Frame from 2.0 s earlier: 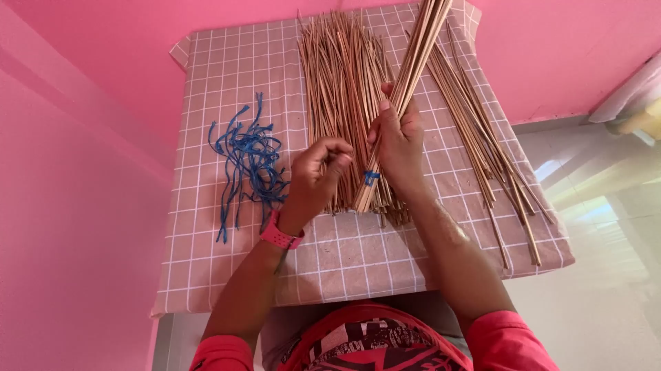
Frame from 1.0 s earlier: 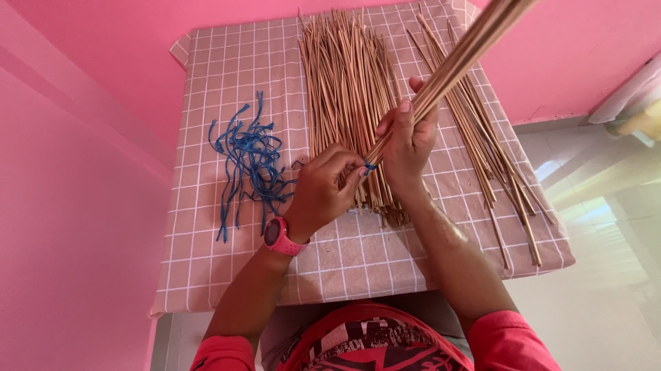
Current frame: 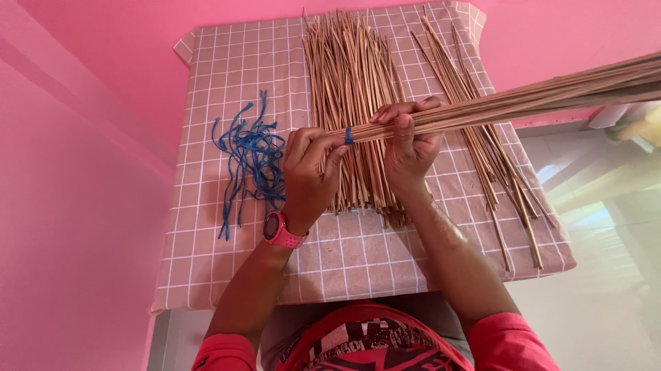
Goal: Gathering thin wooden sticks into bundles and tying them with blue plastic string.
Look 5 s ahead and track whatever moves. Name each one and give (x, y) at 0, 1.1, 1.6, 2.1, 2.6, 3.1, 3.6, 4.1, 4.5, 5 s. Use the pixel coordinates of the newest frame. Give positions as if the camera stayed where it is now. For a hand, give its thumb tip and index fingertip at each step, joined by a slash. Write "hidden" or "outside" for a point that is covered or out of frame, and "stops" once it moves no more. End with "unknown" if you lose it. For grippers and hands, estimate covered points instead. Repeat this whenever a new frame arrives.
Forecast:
bundle of thin wooden sticks: (481, 109) (422, 72) (400, 69) (397, 79) (369, 101) hidden hidden hidden hidden hidden
blue plastic string tie: (349, 135) (365, 181) (367, 183) (259, 113) hidden hidden hidden hidden hidden hidden
large pile of wooden sticks: (353, 108) (353, 108) (353, 108) (353, 108) (353, 108) (356, 117) (356, 118) (357, 114) (351, 115) (356, 122)
left hand: (342, 143)/(342, 143) (362, 173)/(364, 171) (364, 176)/(354, 183) (259, 108)/(254, 108) (291, 132)/(276, 115) (320, 134)/(315, 124) (323, 134)/(319, 127) (337, 126)/(339, 121) (336, 132)/(336, 129) (345, 127)/(328, 127)
right hand: (406, 114)/(419, 105) (384, 111)/(390, 99) (371, 112)/(373, 96) (375, 111)/(375, 96) (360, 132)/(372, 127) (406, 106)/(408, 122) (377, 111)/(386, 127) (395, 102)/(385, 112) (360, 110)/(363, 117) (391, 102)/(396, 104)

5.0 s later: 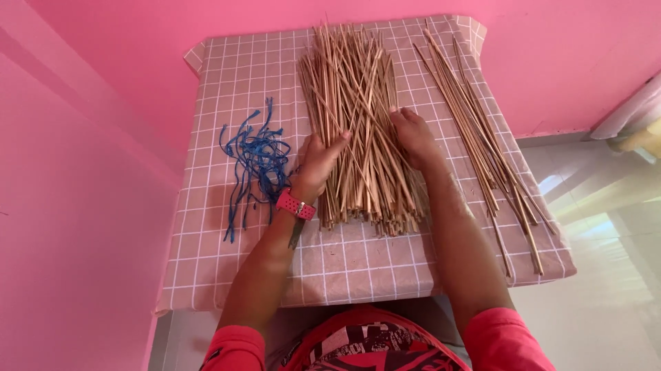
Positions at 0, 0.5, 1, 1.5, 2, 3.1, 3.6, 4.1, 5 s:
handful of thin wooden sticks: hidden hidden hidden hidden hidden (407, 139) (407, 125) (371, 124) (349, 149)
left hand: (350, 134)/(333, 134) (348, 157)/(336, 134) (337, 134)/(308, 131) (355, 141)/(320, 132) (345, 136)/(314, 125) (263, 116)/(249, 106) (335, 139)/(330, 115) (344, 144)/(355, 131) (331, 138)/(336, 142)
right hand: (394, 110)/(399, 112) (375, 124)/(381, 123) (395, 109)/(404, 109) (374, 124)/(384, 109) (369, 140)/(388, 119) (396, 134)/(398, 130) (404, 130)/(401, 115) (366, 130)/(362, 121) (336, 158)/(340, 159)

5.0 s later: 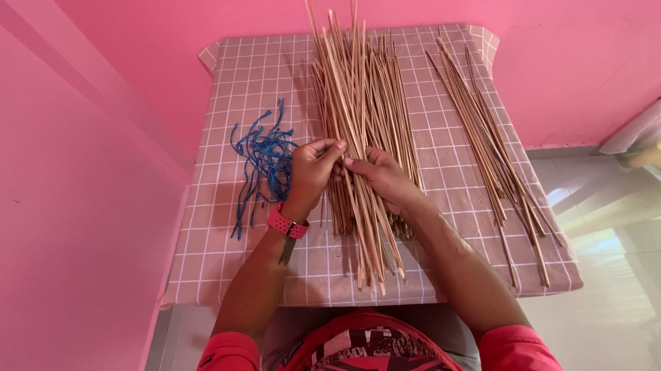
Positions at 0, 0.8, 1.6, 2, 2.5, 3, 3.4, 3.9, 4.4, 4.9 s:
handful of thin wooden sticks: (358, 153) (371, 151) (367, 154) (373, 153) (372, 156) (367, 158) (371, 158) (370, 160) (364, 159) (362, 159)
small bunch of thin wooden sticks: hidden (328, 141) (341, 152) (330, 141) (336, 152) (337, 153) (320, 148) (317, 150) (328, 152) (324, 153)
left hand: (341, 141)/(346, 145) (326, 134)/(332, 129) (346, 144)/(348, 148) (331, 133)/(335, 132) (341, 144)/(341, 140) (346, 141)/(349, 142) (327, 131)/(332, 136) (321, 130)/(326, 132) (347, 142)/(345, 140) (341, 142)/(342, 141)
right hand: (345, 160)/(349, 161) (359, 151)/(362, 152) (345, 153)/(350, 156) (360, 146)/(360, 153) (352, 155)/(354, 154) (346, 154)/(352, 159) (359, 142)/(362, 165) (357, 149)/(360, 149) (350, 153)/(359, 156) (346, 149)/(349, 154)

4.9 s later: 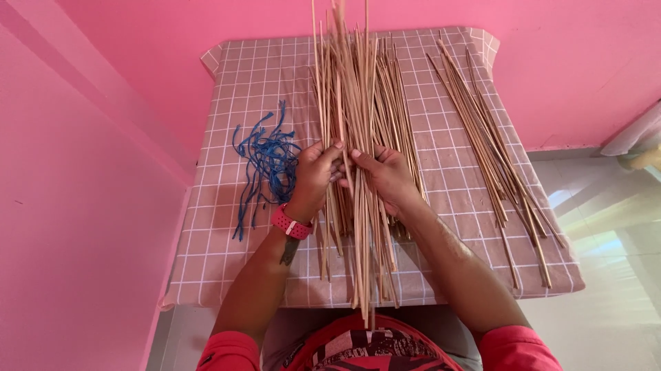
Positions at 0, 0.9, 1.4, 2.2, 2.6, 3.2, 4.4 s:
left hand: (343, 143)/(344, 143) (337, 139)/(343, 142) (345, 143)/(343, 148) (330, 133)/(338, 136) (363, 155)/(350, 143) (343, 142)/(344, 142) (346, 135)/(350, 146)
right hand: (348, 150)/(351, 155) (352, 151)/(355, 149) (358, 146)/(360, 148) (369, 143)/(365, 145) (358, 141)/(360, 145) (364, 142)/(358, 143) (349, 151)/(346, 153)

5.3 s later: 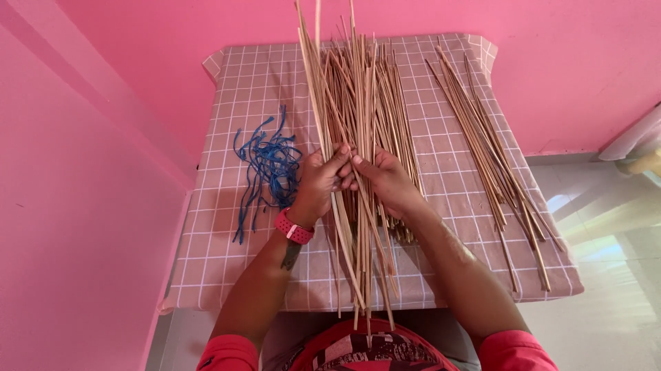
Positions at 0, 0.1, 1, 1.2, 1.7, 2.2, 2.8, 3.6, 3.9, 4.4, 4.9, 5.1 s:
left hand: (349, 142)/(352, 149) (347, 143)/(350, 148) (313, 132)/(332, 140) (340, 144)/(347, 145) (350, 151)/(350, 152) (327, 139)/(334, 149) (347, 142)/(350, 154) (347, 148)/(348, 152) (332, 138)/(342, 148) (345, 138)/(354, 143) (346, 142)/(351, 151) (343, 145)/(347, 155)
right hand: (352, 156)/(348, 152) (351, 157)/(347, 153) (362, 156)/(360, 148) (361, 155)/(359, 153) (337, 154)/(348, 168) (372, 147)/(363, 146) (357, 161)/(359, 162) (354, 154)/(352, 155) (368, 148)/(363, 153) (348, 158)/(355, 161) (347, 162)/(356, 164) (352, 155)/(355, 161)

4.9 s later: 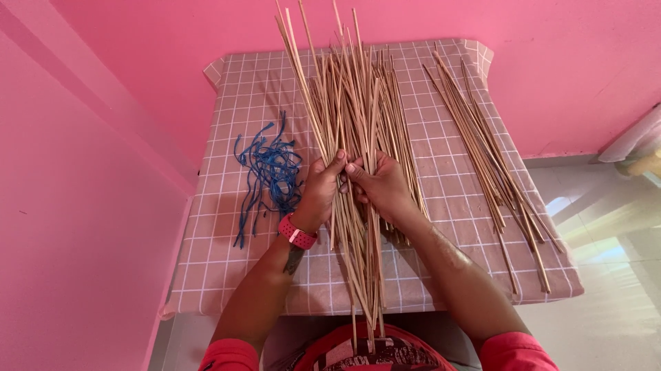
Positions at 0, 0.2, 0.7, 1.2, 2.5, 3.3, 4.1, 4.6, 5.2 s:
handful of thin wooden sticks: (370, 181) (370, 181) (367, 182) (361, 185) (365, 187) (368, 189) (363, 192) stops
left hand: (345, 147)/(350, 155) (342, 150)/(347, 159) (342, 146)/(346, 150) (350, 151)/(350, 152) (348, 150)/(348, 151) (338, 146)/(344, 159) (351, 152)/(349, 163) (326, 141)/(333, 155) (355, 154)/(353, 158)
right hand: (346, 165)/(356, 167) (352, 158)/(354, 165) (359, 161)/(353, 160) (351, 163)/(351, 164) (354, 166)/(356, 164) (354, 164)/(356, 163) (353, 174)/(356, 172) (351, 167)/(355, 171) (349, 172)/(356, 174)

